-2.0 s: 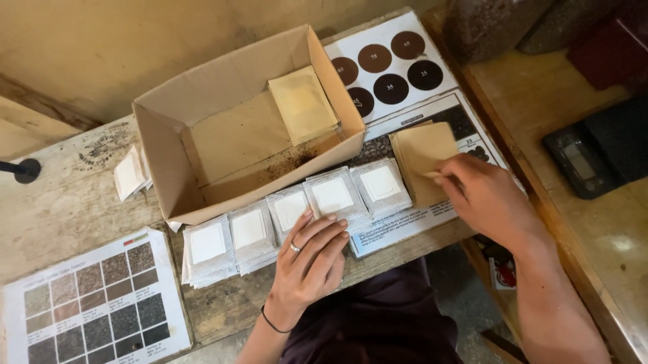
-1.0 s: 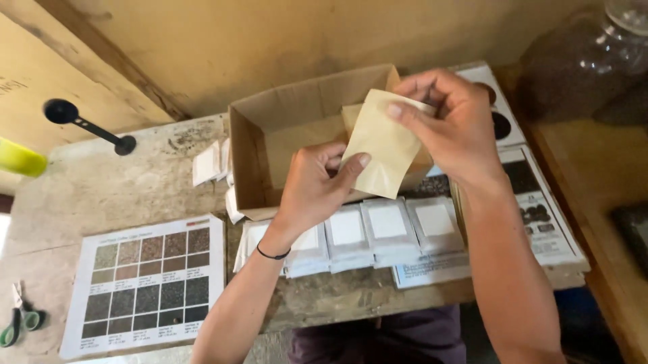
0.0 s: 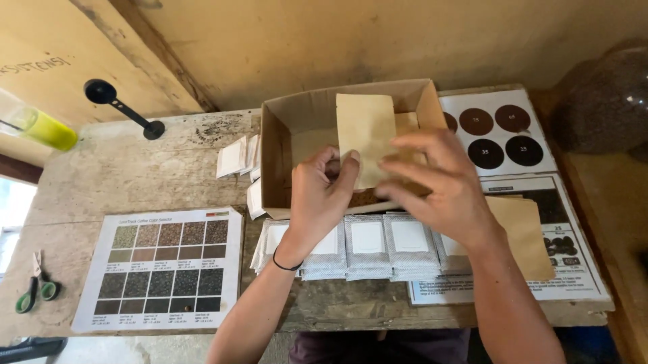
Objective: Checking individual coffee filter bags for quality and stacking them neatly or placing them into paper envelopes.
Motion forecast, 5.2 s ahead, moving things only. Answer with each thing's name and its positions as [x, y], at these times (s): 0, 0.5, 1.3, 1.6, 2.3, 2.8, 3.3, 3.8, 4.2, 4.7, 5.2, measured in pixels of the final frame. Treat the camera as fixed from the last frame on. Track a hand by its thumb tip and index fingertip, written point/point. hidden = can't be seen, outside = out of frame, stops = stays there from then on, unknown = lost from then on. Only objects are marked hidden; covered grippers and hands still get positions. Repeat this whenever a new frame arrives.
brown paper envelope: [368, 140] [375, 141] [377, 142] [375, 143] [372, 140] [371, 141] [367, 141] [371, 151] [372, 149] [377, 152] [378, 152]
left hand: [349, 159]/[356, 173] [380, 174]/[380, 160] [384, 168]/[384, 158] [384, 166]/[383, 159] [378, 173]/[379, 169] [372, 174]/[376, 173] [377, 169]/[375, 163] [327, 154]/[332, 155] [329, 151]/[335, 157] [335, 149]/[340, 161] [320, 143]/[331, 141]
right hand: [379, 185]/[378, 169] [383, 165]/[376, 164] [386, 165]/[384, 157] [384, 167]/[382, 159] [382, 174]/[379, 164] [391, 165]/[389, 167] [402, 167]/[389, 169] [418, 157]/[404, 158] [421, 158]/[411, 148] [417, 152]/[419, 151] [420, 165]/[418, 167]

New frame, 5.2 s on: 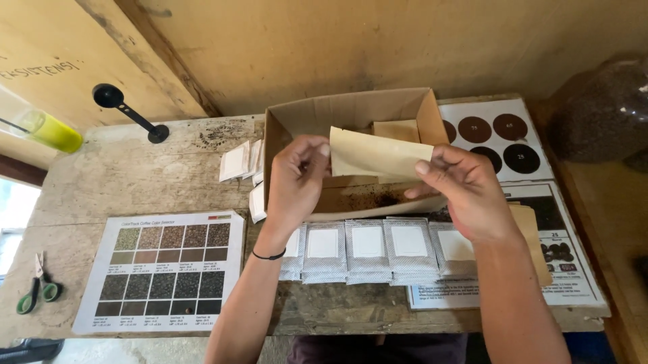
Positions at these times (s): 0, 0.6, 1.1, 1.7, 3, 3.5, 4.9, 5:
brown paper envelope: [380, 157] [346, 178] [359, 182] [358, 179] [373, 175] [362, 169] [338, 148] [333, 136]
white coffee filter bag: [455, 247] [455, 247] [455, 247] [455, 247] [456, 246] [467, 240] [413, 172] [405, 152]
left hand: [323, 147]/[334, 146] [341, 150]/[373, 152] [360, 159]/[354, 161] [359, 157]/[373, 154] [377, 151]/[384, 157] [365, 145]/[372, 149] [334, 125]/[351, 126] [328, 112]/[348, 111]
right hand: [420, 170]/[418, 172] [326, 247]/[349, 202] [313, 241]/[355, 221] [330, 263]/[355, 217] [470, 263]/[455, 247] [492, 247]/[489, 234] [418, 164]/[419, 156] [404, 148]/[411, 141]

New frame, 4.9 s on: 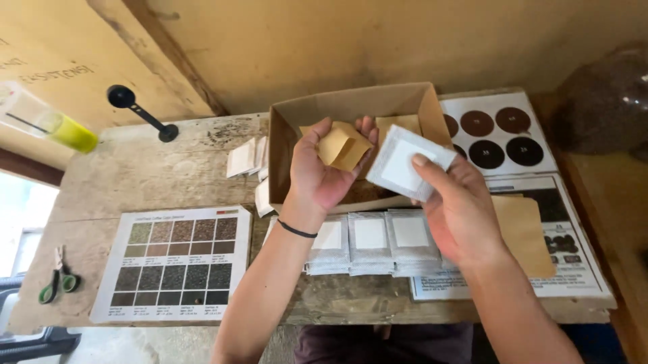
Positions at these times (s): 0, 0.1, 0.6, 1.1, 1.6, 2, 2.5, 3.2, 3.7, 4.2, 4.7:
brown paper envelope: [338, 143] [334, 131] [323, 124] [328, 133] [333, 136] [336, 139] [335, 137] [340, 138] [347, 137] [338, 132] [333, 131]
white coffee filter bag: [410, 164] [401, 144] [375, 154] [374, 172] [374, 179] [375, 181] [372, 179] [377, 185] [382, 189] [382, 179] [381, 176]
left hand: [334, 120]/[350, 122] [328, 108]/[348, 106] [317, 107]/[308, 98] [325, 114]/[303, 100] [330, 116]/[318, 103] [334, 119]/[317, 107] [331, 117]/[320, 103] [335, 117]/[326, 99] [344, 118]/[349, 97] [338, 115]/[338, 96] [333, 115]/[330, 95]
right hand: [413, 154]/[414, 148] [400, 139]/[407, 133] [376, 145]/[379, 137] [378, 161]/[376, 160] [383, 158]/[380, 168] [384, 158]/[374, 165] [380, 160]/[369, 160] [385, 161]/[382, 164] [377, 161]/[378, 169] [380, 161]/[388, 141] [380, 160]/[394, 138]

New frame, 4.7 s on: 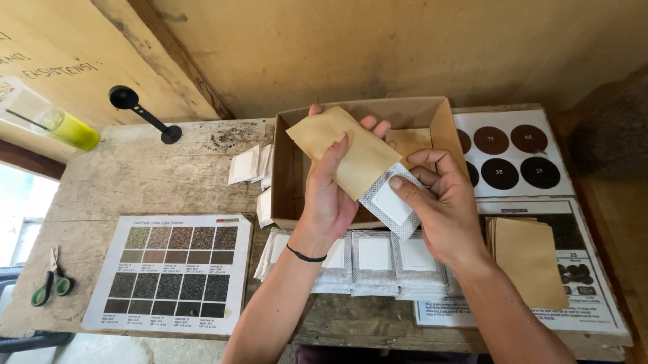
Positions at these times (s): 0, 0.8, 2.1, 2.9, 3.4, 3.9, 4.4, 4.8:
brown paper envelope: [344, 150] [344, 150] [344, 145] [350, 144] [383, 124] [340, 158] [350, 157] [373, 150]
white coffee filter bag: [394, 200] [396, 197] [388, 195] [387, 190] [431, 174] [390, 185] [399, 196] [432, 157]
left hand: [346, 134]/[343, 110] [347, 135]/[338, 107] [349, 137]/[354, 101] [354, 142]/[376, 109] [369, 138]/[344, 131] [346, 144]/[368, 132] [352, 141]/[392, 121] [369, 155]/[354, 126]
right hand: [393, 182]/[408, 158] [397, 177]/[415, 160] [393, 187]/[411, 175] [396, 181]/[413, 168] [414, 169]/[436, 161] [387, 189]/[388, 182] [394, 182]/[391, 183] [423, 163]/[439, 153]

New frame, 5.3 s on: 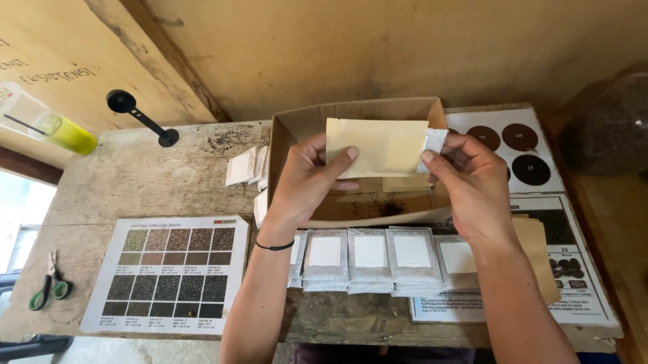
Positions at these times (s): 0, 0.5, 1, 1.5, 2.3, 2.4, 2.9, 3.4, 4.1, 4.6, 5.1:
brown paper envelope: [376, 148] [367, 150] [359, 154] [357, 162] [356, 161] [357, 162] [362, 167] [364, 170] [371, 176] [371, 162] [373, 155]
white coffee filter bag: [431, 150] [423, 148] [416, 146] [412, 143] [408, 140] [411, 140] hidden hidden hidden hidden hidden
left hand: [359, 149]/[358, 141] [337, 143]/[350, 150] [338, 155]/[353, 152] [345, 169]/[356, 157] [343, 168]/[353, 154] [344, 168]/[354, 154] [338, 158]/[355, 157] [330, 152]/[356, 137] [342, 158]/[368, 148] [360, 171]/[347, 156] [372, 189]/[366, 182]
right hand: [422, 155]/[428, 146] [427, 154]/[432, 142] [424, 159]/[429, 145] [413, 164]/[414, 154] [405, 172]/[404, 152] [403, 174]/[403, 155] [399, 179]/[396, 168] [396, 182]/[391, 173] [395, 182]/[413, 151] [382, 195]/[399, 195] [385, 185]/[392, 197]

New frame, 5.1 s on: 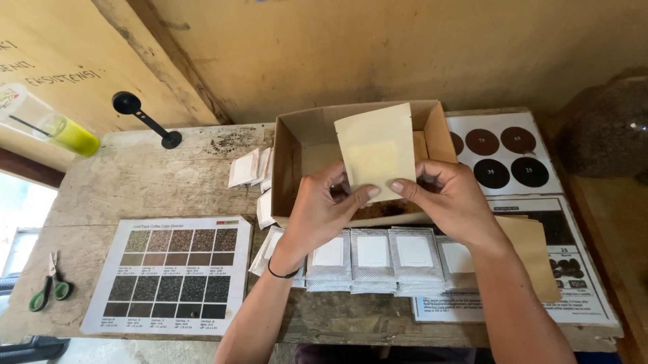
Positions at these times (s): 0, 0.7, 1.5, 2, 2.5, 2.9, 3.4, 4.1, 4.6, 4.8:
brown paper envelope: [378, 154] [379, 156] [376, 164] [376, 172] [385, 165] [377, 162] [394, 149] [404, 156] stops
left hand: [378, 187]/[370, 180] [370, 190]/[363, 189] [373, 191]/[371, 181] [363, 180]/[362, 196] [369, 188]/[361, 190] [378, 187]/[375, 180] [379, 179]/[373, 175] [402, 167]/[389, 165] [405, 175]/[385, 170] [402, 174]/[375, 141]
right hand: [390, 182]/[396, 195] [384, 186]/[386, 195] [381, 198]/[377, 179] [383, 179]/[388, 196] [385, 174]/[389, 183] [384, 189]/[385, 186] [408, 173]/[418, 180] [459, 139]/[460, 141] [446, 153]/[454, 151] [448, 152]/[453, 151]

